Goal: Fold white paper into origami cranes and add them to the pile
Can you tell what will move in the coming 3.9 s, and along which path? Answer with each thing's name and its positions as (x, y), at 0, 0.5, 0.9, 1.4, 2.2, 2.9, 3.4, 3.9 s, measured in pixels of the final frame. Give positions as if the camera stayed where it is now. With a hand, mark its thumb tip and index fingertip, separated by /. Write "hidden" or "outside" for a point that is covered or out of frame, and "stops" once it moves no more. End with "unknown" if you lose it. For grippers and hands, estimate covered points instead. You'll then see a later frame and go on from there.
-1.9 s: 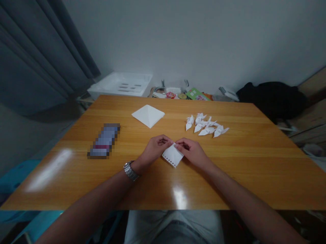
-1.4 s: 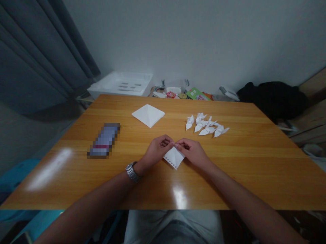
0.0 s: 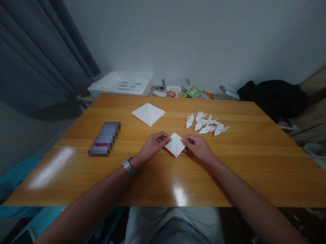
left hand: (172, 139)/(170, 141) (171, 139)/(169, 140) (171, 140)/(169, 142) (172, 147)/(175, 142) (172, 154)/(174, 142) (173, 153)/(174, 145) (172, 149)/(173, 146) (165, 147)/(174, 143)
right hand: (181, 140)/(181, 144) (181, 140)/(179, 142) (180, 140)/(179, 144) (180, 142)/(178, 145) (178, 147)/(177, 145) (179, 150)/(175, 148) (178, 151)/(175, 148) (182, 144)/(176, 140)

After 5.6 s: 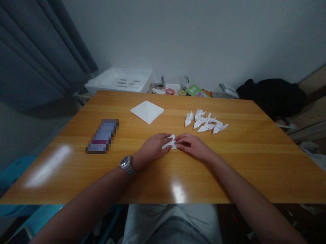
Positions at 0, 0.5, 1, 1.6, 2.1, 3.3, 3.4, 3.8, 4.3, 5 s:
small folded white paper: (171, 142) (173, 144) (175, 145) stops
left hand: (171, 147)/(173, 139) (169, 150)/(176, 143) (173, 153)/(175, 146) (169, 153)/(177, 149) (168, 152)/(176, 149) (169, 154)/(178, 150) (169, 154)/(179, 150) (168, 154)/(179, 150) (169, 158)/(178, 155) (169, 160)/(179, 154)
right hand: (178, 146)/(175, 146) (180, 144)/(177, 144) (180, 141)/(180, 142) (179, 140)/(181, 141) (179, 139)/(180, 141) (180, 138)/(181, 141) (180, 138)/(181, 140) (181, 137)/(183, 139) (179, 140)/(182, 140) (180, 138)/(182, 139)

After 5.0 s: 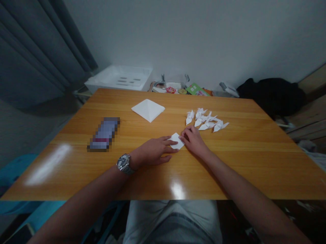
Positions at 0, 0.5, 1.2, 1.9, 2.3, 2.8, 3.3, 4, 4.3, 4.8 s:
left hand: (170, 158)/(179, 152) (171, 158)/(179, 152) (172, 152)/(176, 143) (169, 145)/(170, 143) (171, 142)/(170, 143) (168, 138)/(167, 140) (170, 137)/(169, 138) (171, 143)/(174, 138) (172, 148)/(175, 142) (175, 155)/(180, 144)
right hand: (181, 136)/(183, 137) (181, 136)/(183, 138) (180, 139)/(177, 136) (179, 141)/(175, 138) (178, 141)/(173, 139) (174, 148)/(171, 143) (174, 146)/(171, 141) (178, 145)/(173, 145) (182, 143)/(177, 143) (184, 140)/(179, 141)

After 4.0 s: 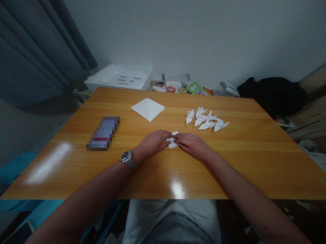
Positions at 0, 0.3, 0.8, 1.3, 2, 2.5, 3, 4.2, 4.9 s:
left hand: (171, 142)/(174, 137) (172, 147)/(175, 142) (174, 154)/(180, 144) (175, 152)/(178, 143) (172, 148)/(177, 143) (174, 149)/(177, 144) (177, 152)/(179, 142) stops
right hand: (178, 145)/(173, 144) (182, 142)/(177, 142) (184, 140)/(179, 141) (185, 136)/(184, 137) (184, 135)/(184, 137) (185, 134)/(185, 136) (187, 130)/(187, 133) (187, 145)/(182, 135) (187, 146)/(182, 134)

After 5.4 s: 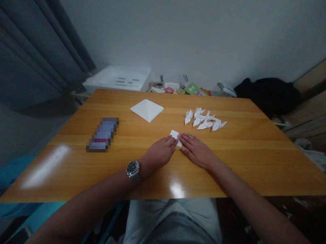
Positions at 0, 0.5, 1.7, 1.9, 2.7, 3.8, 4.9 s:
right hand: (182, 150)/(178, 137) (182, 152)/(178, 138) (186, 143)/(181, 135) (188, 141)/(183, 134) unknown

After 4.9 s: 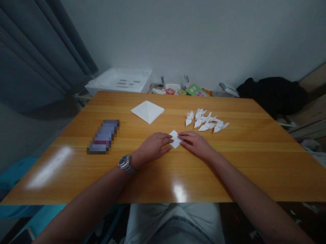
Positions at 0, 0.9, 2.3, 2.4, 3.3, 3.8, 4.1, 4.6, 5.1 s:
small folded white paper: (175, 139) (174, 139) (175, 137) (176, 138) (172, 145) (173, 147) (175, 145) stops
left hand: (172, 147)/(174, 142) (171, 143)/(173, 140) (173, 141)/(173, 140) (174, 142)/(174, 140) (172, 138)/(173, 136) (172, 140)/(173, 135) (172, 141)/(173, 138) (173, 149)/(176, 140) (170, 145)/(174, 138)

